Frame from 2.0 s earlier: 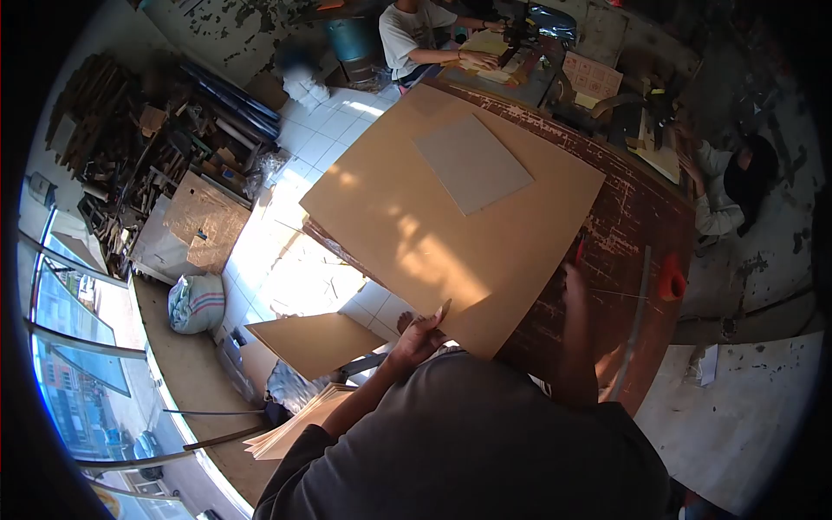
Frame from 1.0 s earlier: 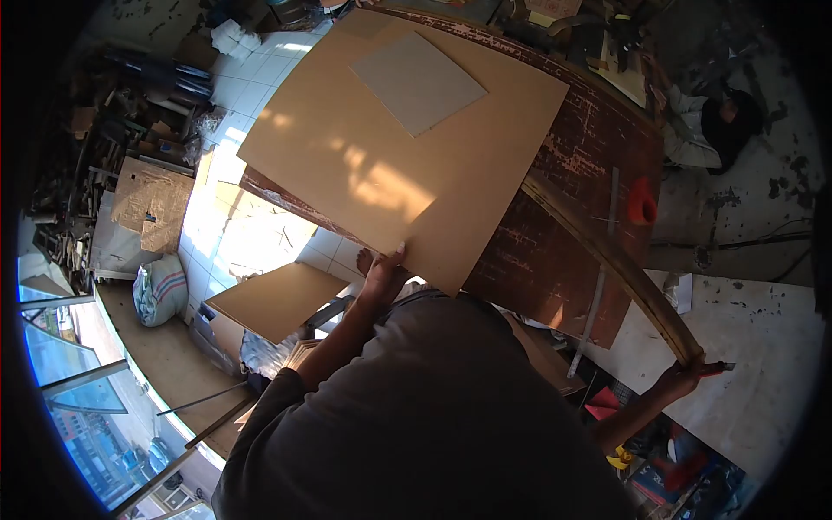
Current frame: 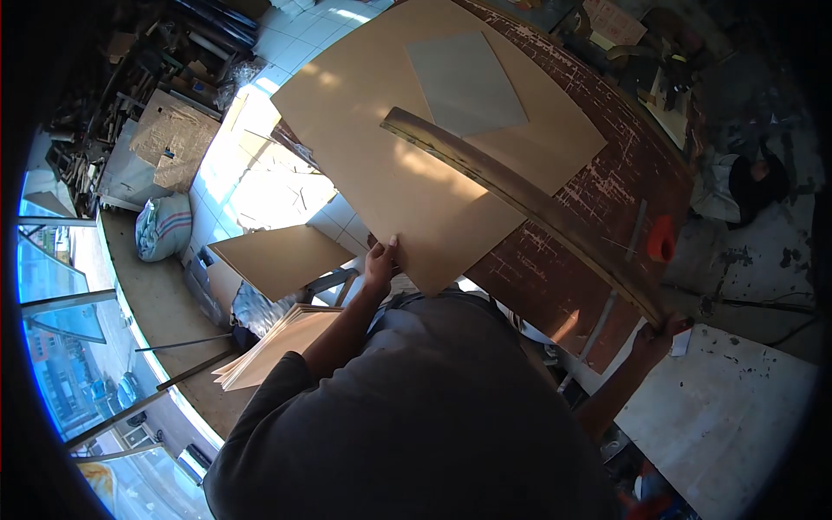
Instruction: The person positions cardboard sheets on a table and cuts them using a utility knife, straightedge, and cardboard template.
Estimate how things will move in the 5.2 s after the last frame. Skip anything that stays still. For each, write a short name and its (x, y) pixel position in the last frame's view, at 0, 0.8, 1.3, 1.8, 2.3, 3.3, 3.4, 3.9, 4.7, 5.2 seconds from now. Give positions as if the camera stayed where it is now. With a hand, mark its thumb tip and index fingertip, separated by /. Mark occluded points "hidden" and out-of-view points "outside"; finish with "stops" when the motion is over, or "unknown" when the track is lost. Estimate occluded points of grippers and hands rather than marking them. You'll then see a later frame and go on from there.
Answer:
long wooden straightedge: (533, 204) (410, 186) (409, 179) (409, 174) (408, 172) (405, 161) stops
red utility knife: (684, 324) (529, 267) (499, 270) (492, 264) stops
left hand: (393, 236)/(398, 236) (383, 217)/(369, 211) (406, 190)/(398, 178) (407, 188)/(396, 170) (406, 190)/(396, 171) (404, 163)/(389, 138) stops
right hand: (672, 321)/(681, 312) (515, 270)/(516, 269) (485, 279)/(493, 277) (482, 276)/(495, 268) (480, 277)/(492, 265) (479, 276)/(490, 269) (479, 276)/(491, 270) (479, 277)/(490, 274) (481, 277)/(492, 261) (480, 277)/(492, 265)

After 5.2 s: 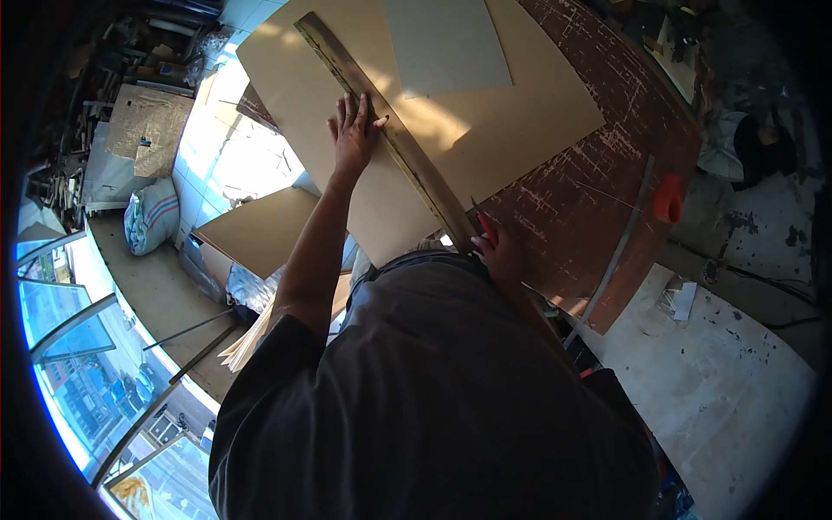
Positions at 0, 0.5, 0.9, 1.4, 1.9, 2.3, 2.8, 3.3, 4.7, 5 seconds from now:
long wooden straightedge: (386, 122) (386, 123) (386, 122) (386, 121) (386, 121) (385, 121) (383, 121) (388, 126) (375, 112) (372, 107)
red utility knife: (485, 225) (487, 225) (486, 226) (486, 225) (487, 225) (488, 224) (487, 225) (487, 227) (443, 126) (395, 100)
right hand: (475, 240)/(487, 226) (475, 240)/(487, 227) (475, 240)/(488, 229) (475, 239)/(488, 227) (475, 239)/(488, 231) (475, 239)/(487, 232) (475, 239)/(486, 225) (476, 239)/(487, 226) (439, 134)/(443, 134) (387, 105)/(406, 106)

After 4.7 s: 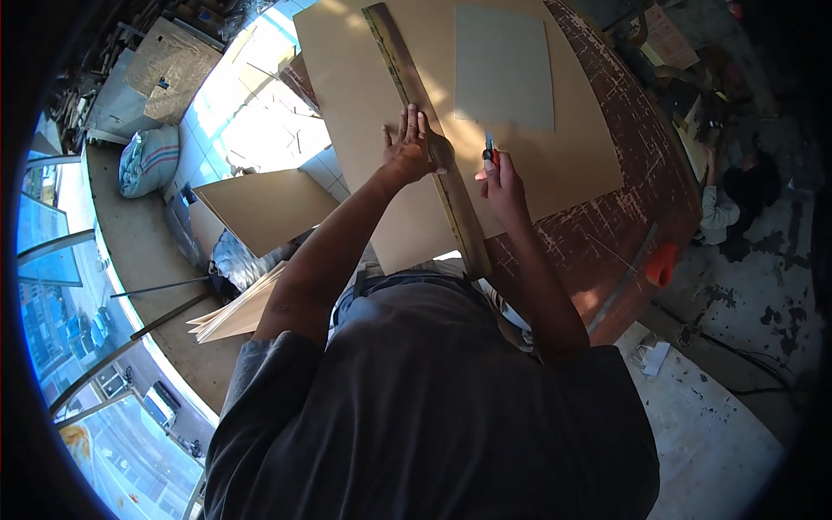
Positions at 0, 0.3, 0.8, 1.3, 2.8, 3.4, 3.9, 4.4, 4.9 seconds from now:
red utility knife: (490, 155) (449, 116) (436, 109) (441, 117) (502, 256) stops
right hand: (486, 161)/(487, 162) (441, 119)/(457, 125) (430, 110)/(444, 116) (434, 122)/(448, 125) (480, 250)/(493, 253) stops

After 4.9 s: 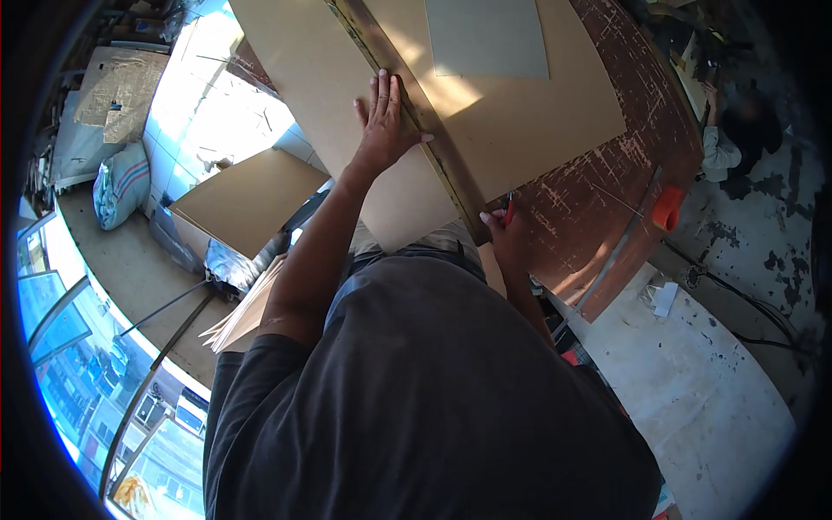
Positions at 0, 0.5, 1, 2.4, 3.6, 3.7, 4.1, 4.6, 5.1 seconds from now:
red utility knife: (510, 212) (509, 211) (510, 212) (411, 66) (502, 229) (488, 187) (422, 67) (412, 64) (427, 95)
right hand: (483, 215)/(495, 216) (482, 215)/(495, 216) (484, 215)/(496, 216) (400, 71)/(417, 77) (487, 225)/(503, 223) (479, 190)/(497, 195) (413, 75)/(431, 78) (402, 70)/(419, 77) (420, 104)/(434, 107)

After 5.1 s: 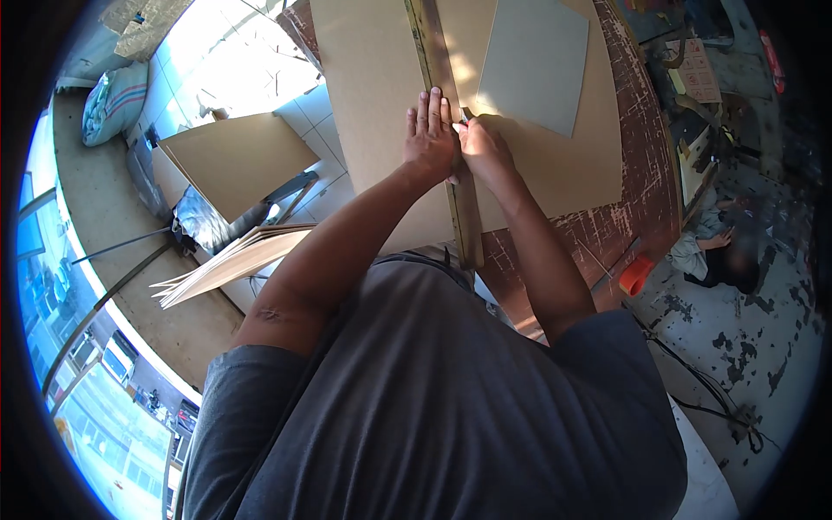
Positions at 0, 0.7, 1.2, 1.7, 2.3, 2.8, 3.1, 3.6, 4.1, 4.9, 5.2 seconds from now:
red utility knife: (467, 120) (494, 248) (465, 86) (462, 91) (486, 248) (500, 246) (488, 242) (531, 229) (529, 205) stops
right hand: (459, 126)/(467, 132) (486, 248)/(497, 250) (456, 90)/(467, 101) (454, 96)/(464, 105) (476, 248)/(489, 250) (478, 250)/(495, 250) (461, 252)/(496, 234) (519, 229)/(534, 227) (509, 262)/(515, 262) (465, 317)/(461, 331) (463, 314)/(460, 328)

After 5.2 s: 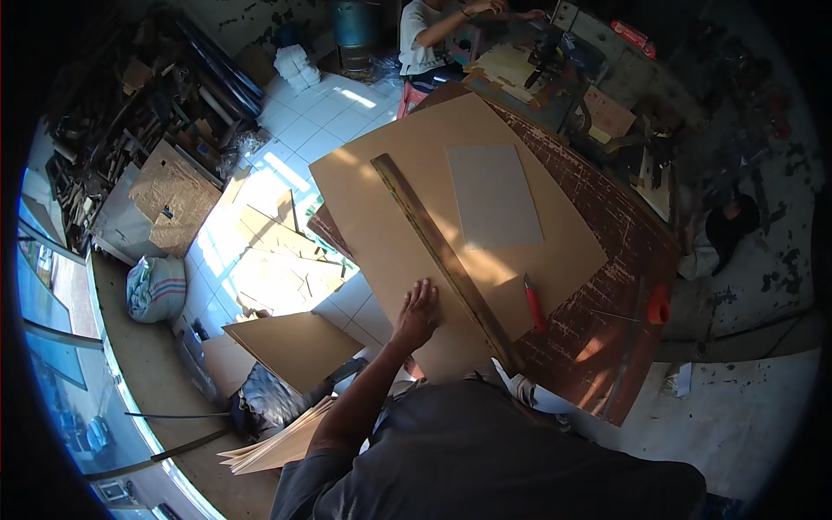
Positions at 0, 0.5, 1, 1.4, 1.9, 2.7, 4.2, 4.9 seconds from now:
right hand: (519, 407)/(522, 421) (517, 407)/(522, 422) (517, 410)/(523, 425) (517, 415)/(524, 429) (516, 425)/(524, 438) (516, 441)/(528, 453) (637, 347)/(641, 352) (494, 359)/(515, 333)

